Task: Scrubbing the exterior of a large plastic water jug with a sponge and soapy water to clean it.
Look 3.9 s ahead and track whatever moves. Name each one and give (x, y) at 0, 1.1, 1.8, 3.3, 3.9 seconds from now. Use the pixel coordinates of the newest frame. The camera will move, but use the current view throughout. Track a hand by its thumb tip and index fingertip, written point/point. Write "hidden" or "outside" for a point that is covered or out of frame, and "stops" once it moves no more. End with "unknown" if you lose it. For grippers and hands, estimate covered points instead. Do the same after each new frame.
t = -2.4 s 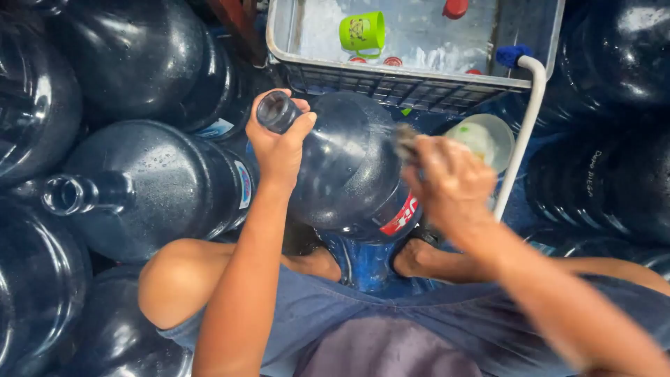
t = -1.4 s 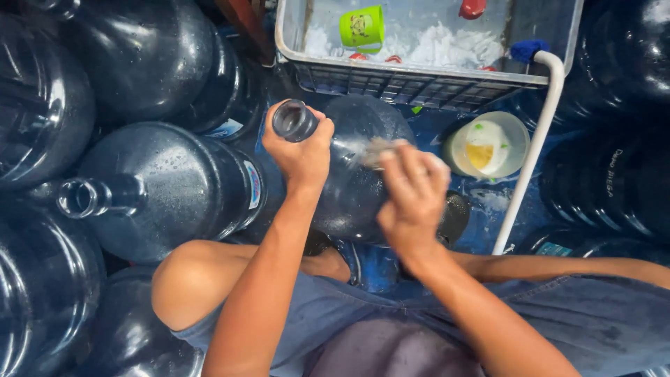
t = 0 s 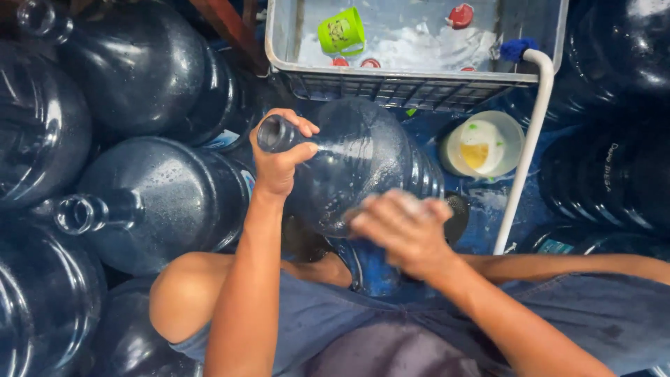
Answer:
large blue plastic water jug: (354, 170) (353, 174) (363, 171) (351, 181) (357, 189)
small gray scrubbing sponge: (361, 217) (349, 216) (337, 203) (377, 136) (373, 119)
left hand: (322, 145)/(300, 127) (317, 146)/(296, 117) (332, 143)/(308, 127) (323, 138)/(291, 121) (336, 144)/(309, 119)
right hand: (381, 235)/(346, 216) (373, 230)/(355, 204) (373, 219)/(338, 183) (398, 184)/(362, 137) (374, 145)/(365, 126)

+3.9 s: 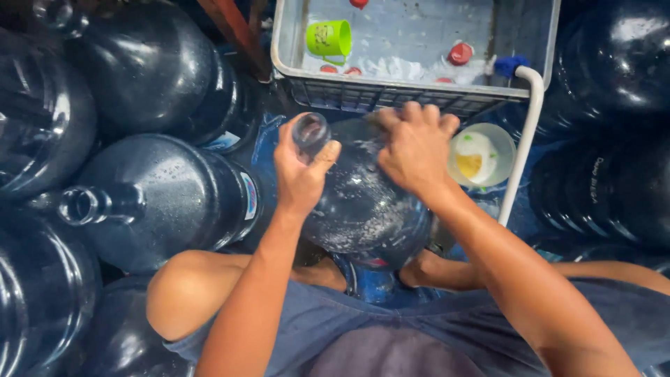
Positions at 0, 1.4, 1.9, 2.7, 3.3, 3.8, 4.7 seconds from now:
large blue plastic water jug: (362, 191) (348, 194) (343, 185) (342, 186) (347, 195) (348, 190) (338, 190)
small gray scrubbing sponge: (379, 124) (400, 185) (348, 215) (340, 224) (377, 175) (333, 219) (384, 205)
left hand: (343, 146)/(317, 121) (317, 142)/(294, 120) (306, 127)/(278, 114) (304, 130)/(280, 114) (318, 144)/(296, 126) (330, 155)/(318, 132) (314, 151)/(297, 127)
right hand: (379, 148)/(371, 130) (403, 207)/(392, 183) (370, 235)/(360, 214) (372, 235)/(345, 217) (398, 200)/(370, 172) (371, 213)/(334, 204) (385, 233)/(367, 212)

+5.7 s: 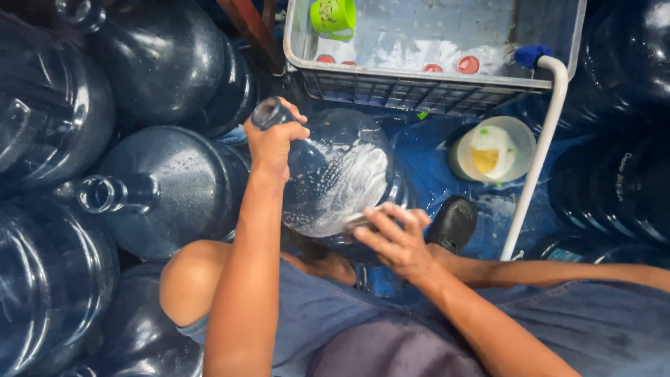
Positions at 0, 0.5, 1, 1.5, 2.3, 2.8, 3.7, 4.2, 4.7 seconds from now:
large blue plastic water jug: (337, 176) (339, 181) (345, 185) (347, 184) (353, 188) (354, 184) (348, 180) stops
small gray scrubbing sponge: (359, 222) (396, 182) (375, 164) (369, 196) (381, 135) (360, 129) (374, 213) (380, 144) (362, 154)
left hand: (311, 136)/(293, 117) (313, 137)/(296, 117) (331, 162)/(325, 128) (335, 168)/(331, 137) (350, 167)/(344, 135) (347, 165)/(341, 130) (330, 131)/(300, 108) (330, 139)/(313, 117) (335, 138)/(319, 115)
right hand: (375, 240)/(358, 227) (385, 214)/(377, 189) (414, 188)/(381, 158) (398, 220)/(360, 198) (372, 160)/(382, 127) (370, 154)/(360, 126) (391, 226)/(374, 200) (403, 178)/(373, 146) (400, 191)/(364, 147)

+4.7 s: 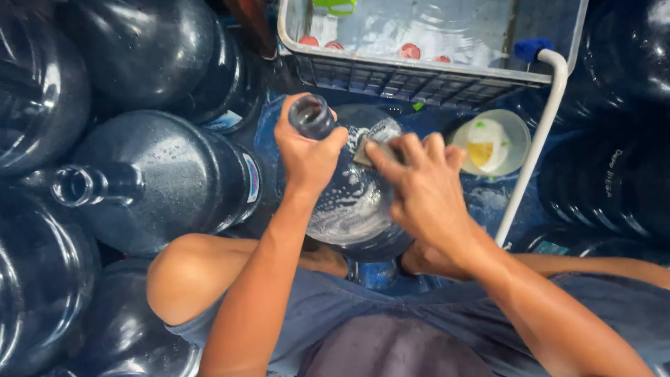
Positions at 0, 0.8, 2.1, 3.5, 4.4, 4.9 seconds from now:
small gray scrubbing sponge: (368, 152) (410, 199) (398, 186) (377, 199) (419, 188) (390, 170)
left hand: (340, 135)/(325, 109) (325, 133)/(311, 113) (318, 135)/(302, 110) (334, 156)/(325, 121) (321, 154)/(310, 118) (332, 160)/(323, 125)
right hand: (406, 191)/(370, 145) (399, 219)/(397, 209) (407, 202)/(408, 180) (415, 215)/(388, 186) (409, 223)/(395, 201) (423, 182)/(399, 161)

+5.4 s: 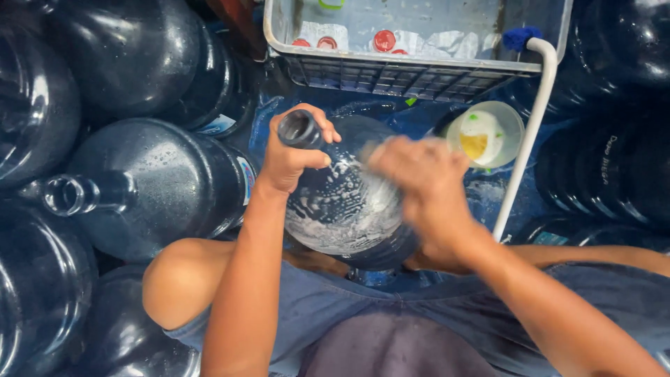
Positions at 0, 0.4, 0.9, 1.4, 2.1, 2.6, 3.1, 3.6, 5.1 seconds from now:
large blue plastic water jug: (343, 186) (349, 190) (347, 187) (349, 182) (343, 183) (335, 175) (330, 176) (331, 176) (332, 182)
small gray scrubbing sponge: (373, 154) (387, 142) (362, 130) (364, 151) (351, 178) (376, 196) (385, 166) (353, 181) (387, 158)
left hand: (332, 164)/(323, 131) (344, 168)/(339, 135) (342, 161)/(334, 128) (340, 157)/(328, 120) (332, 148)/(317, 111) (304, 111)/(267, 94) (298, 113)/(270, 98) (301, 115)/(277, 100) (310, 144)/(290, 112)
right hand: (405, 187)/(361, 168) (392, 172)/(373, 137) (370, 157)/(364, 126) (393, 184)/(366, 143) (390, 199)/(347, 163) (379, 214)/(365, 195) (388, 192)/(379, 167) (374, 211)/(356, 181) (410, 188)/(387, 158)

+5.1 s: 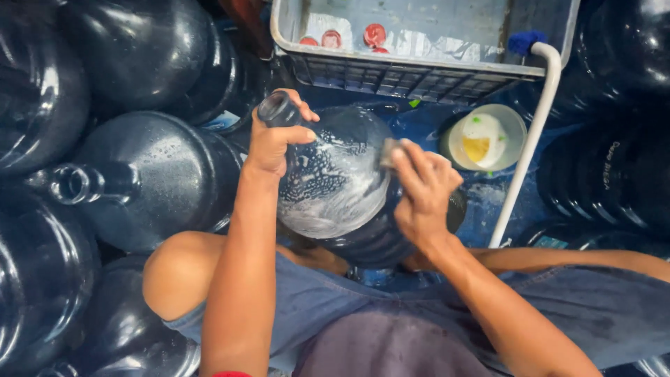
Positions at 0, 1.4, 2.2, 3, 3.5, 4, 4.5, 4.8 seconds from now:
large blue plastic water jug: (335, 178) (339, 178) (349, 178) (355, 153) (356, 162) (352, 159) stops
small gray scrubbing sponge: (390, 154) (406, 166) (487, 126) (484, 139) (357, 120) (371, 113) (402, 120) (390, 179)
left hand: (314, 139)/(296, 107) (319, 146)/(305, 113) (323, 144)/(307, 112) (337, 140)/(329, 109) (345, 115)/(342, 111) (343, 114)/(336, 114) (329, 111)/(328, 107) (319, 95)/(316, 87)
right hand: (412, 184)/(390, 153) (404, 190)/(407, 169) (487, 146)/(474, 114) (476, 150)/(491, 149) (361, 137)/(371, 108) (372, 140)/(376, 104) (412, 164)/(400, 119) (400, 202)/(380, 174)

